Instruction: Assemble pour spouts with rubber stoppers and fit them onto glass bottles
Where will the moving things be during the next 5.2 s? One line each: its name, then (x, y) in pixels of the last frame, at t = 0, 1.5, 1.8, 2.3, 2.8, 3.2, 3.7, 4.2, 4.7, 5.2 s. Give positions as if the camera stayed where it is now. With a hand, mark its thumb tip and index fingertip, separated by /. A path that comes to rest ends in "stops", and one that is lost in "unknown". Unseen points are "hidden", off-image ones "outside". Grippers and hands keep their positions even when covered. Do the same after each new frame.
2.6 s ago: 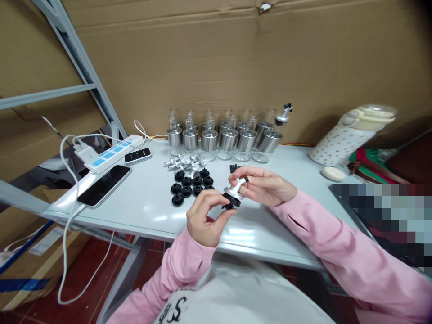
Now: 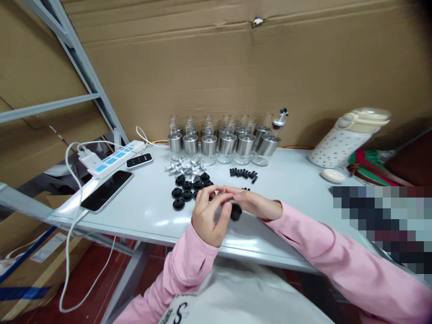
black rubber stopper: (235, 212) (226, 197) (225, 196) (226, 197) (226, 201) (226, 203) (227, 204) (227, 202) (228, 204) (229, 206)
left hand: (227, 204)/(232, 194) (231, 204)/(221, 194) (221, 204)/(224, 183) (223, 203)/(226, 183) (224, 211)/(223, 197) (224, 211)/(219, 206) (223, 211)/(215, 211) (224, 209)/(216, 200) (225, 213)/(220, 201) (224, 215)/(216, 212)
right hand: (229, 198)/(218, 196) (230, 201)/(218, 190) (229, 200)/(220, 191) (229, 203)/(220, 193) (227, 210)/(219, 201) (229, 212)/(223, 206) (231, 212)/(223, 209) (230, 208)/(223, 204) (227, 210)/(224, 207) (229, 209)/(225, 211)

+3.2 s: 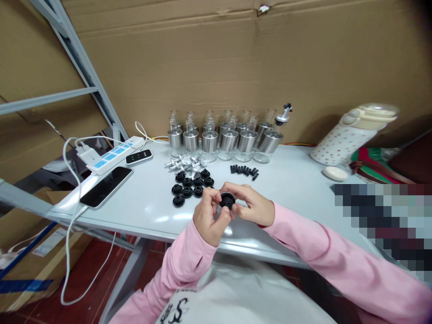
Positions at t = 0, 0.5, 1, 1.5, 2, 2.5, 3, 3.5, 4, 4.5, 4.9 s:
silver pour spout: hidden hidden hidden hidden hidden (224, 184) (223, 184) (224, 188) (225, 191) (227, 195) (230, 192)
black rubber stopper: (227, 201) (227, 201) (228, 199) (229, 201) (230, 203) (224, 191) (223, 193) (221, 200) (223, 204) (229, 206) (231, 203)
left hand: (224, 209)/(219, 203) (224, 208)/(215, 209) (224, 207)/(216, 197) (225, 210)/(220, 198) (225, 212)/(217, 209) (223, 201)/(215, 189) (221, 199)/(218, 185) (221, 199)/(228, 192) (231, 204)/(230, 195) (236, 208)/(236, 195) (242, 211)/(236, 193)
right hand: (230, 209)/(224, 204) (232, 209)/(224, 206) (231, 206)/(223, 202) (228, 208)/(224, 205) (230, 206)/(225, 208) (227, 198)/(221, 178) (226, 200)/(224, 186) (231, 189)/(232, 185) (232, 184)/(225, 181) (229, 186)/(227, 186) (231, 184)/(230, 184)

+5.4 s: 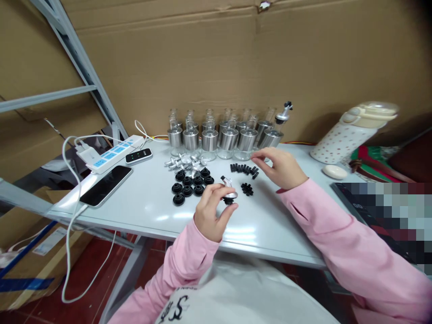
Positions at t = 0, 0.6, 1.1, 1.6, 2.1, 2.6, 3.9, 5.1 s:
silver pour spout: (229, 189) (221, 188) (219, 189) (224, 198) (229, 203) (230, 207) (235, 211) (233, 209)
black rubber stopper: (229, 200) (218, 199) (221, 202) hidden hidden hidden hidden hidden
black spout lever cap: (255, 176) (249, 187) (244, 197) (238, 199) (237, 199) (241, 200) (243, 204) (240, 204)
left hand: (235, 203)/(236, 192) (221, 202)/(225, 194) (223, 201)/(230, 195) (234, 202)/(234, 202) (242, 208)/(233, 204) (253, 217)/(235, 205) (255, 222)/(231, 213) (256, 218)/(229, 213)
right hand: (253, 160)/(251, 163) (254, 175)/(256, 176) (250, 193)/(250, 194) (246, 197)/(244, 192) (239, 197)/(239, 191) (241, 197)/(238, 191) (245, 212)/(241, 198) (241, 213)/(240, 198)

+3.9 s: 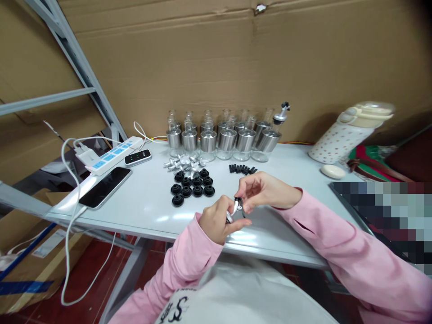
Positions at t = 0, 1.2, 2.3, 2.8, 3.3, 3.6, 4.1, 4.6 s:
silver pour spout: (233, 212) (231, 210) (228, 202) hidden hidden hidden hidden (246, 156)
black rubber stopper: hidden hidden (219, 202) hidden hidden hidden hidden (242, 167)
black spout lever cap: (241, 205) (238, 204) (238, 199) (248, 152) (254, 121) (273, 123) (256, 176) hidden
glass bottle with steel sleeve: (245, 140) (245, 140) (245, 140) (245, 140) (245, 139) (249, 145) (230, 195) (233, 194)
left hand: (253, 223)/(229, 214) (254, 219)/(227, 213) (237, 209)/(226, 194) (232, 203)/(223, 184) (232, 205)/(229, 188) (234, 206)/(216, 179) (242, 210)/(216, 176) (243, 211)/(218, 176)
right hand: (243, 212)/(239, 199) (239, 214)/(239, 199) (240, 198)/(233, 194) (252, 133)/(249, 142) (248, 121)/(253, 118) (252, 125)/(262, 120) (238, 175)/(245, 172) (242, 124)/(240, 146)

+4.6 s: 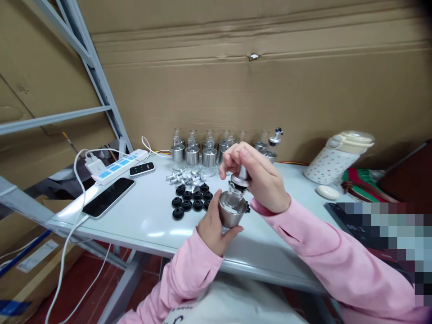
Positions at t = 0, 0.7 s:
silver pour spout: (242, 175) (241, 184)
right hand: (239, 149)/(237, 166) (238, 167)/(239, 180)

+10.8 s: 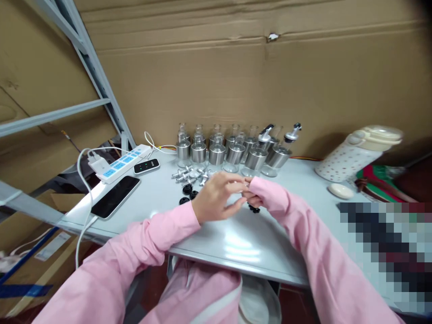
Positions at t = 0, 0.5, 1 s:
left hand: (244, 201)/(247, 193) (240, 203)/(235, 191) (238, 207)/(238, 194)
right hand: (235, 180)/(240, 188) (248, 181)/(250, 193) (249, 197)/(250, 197)

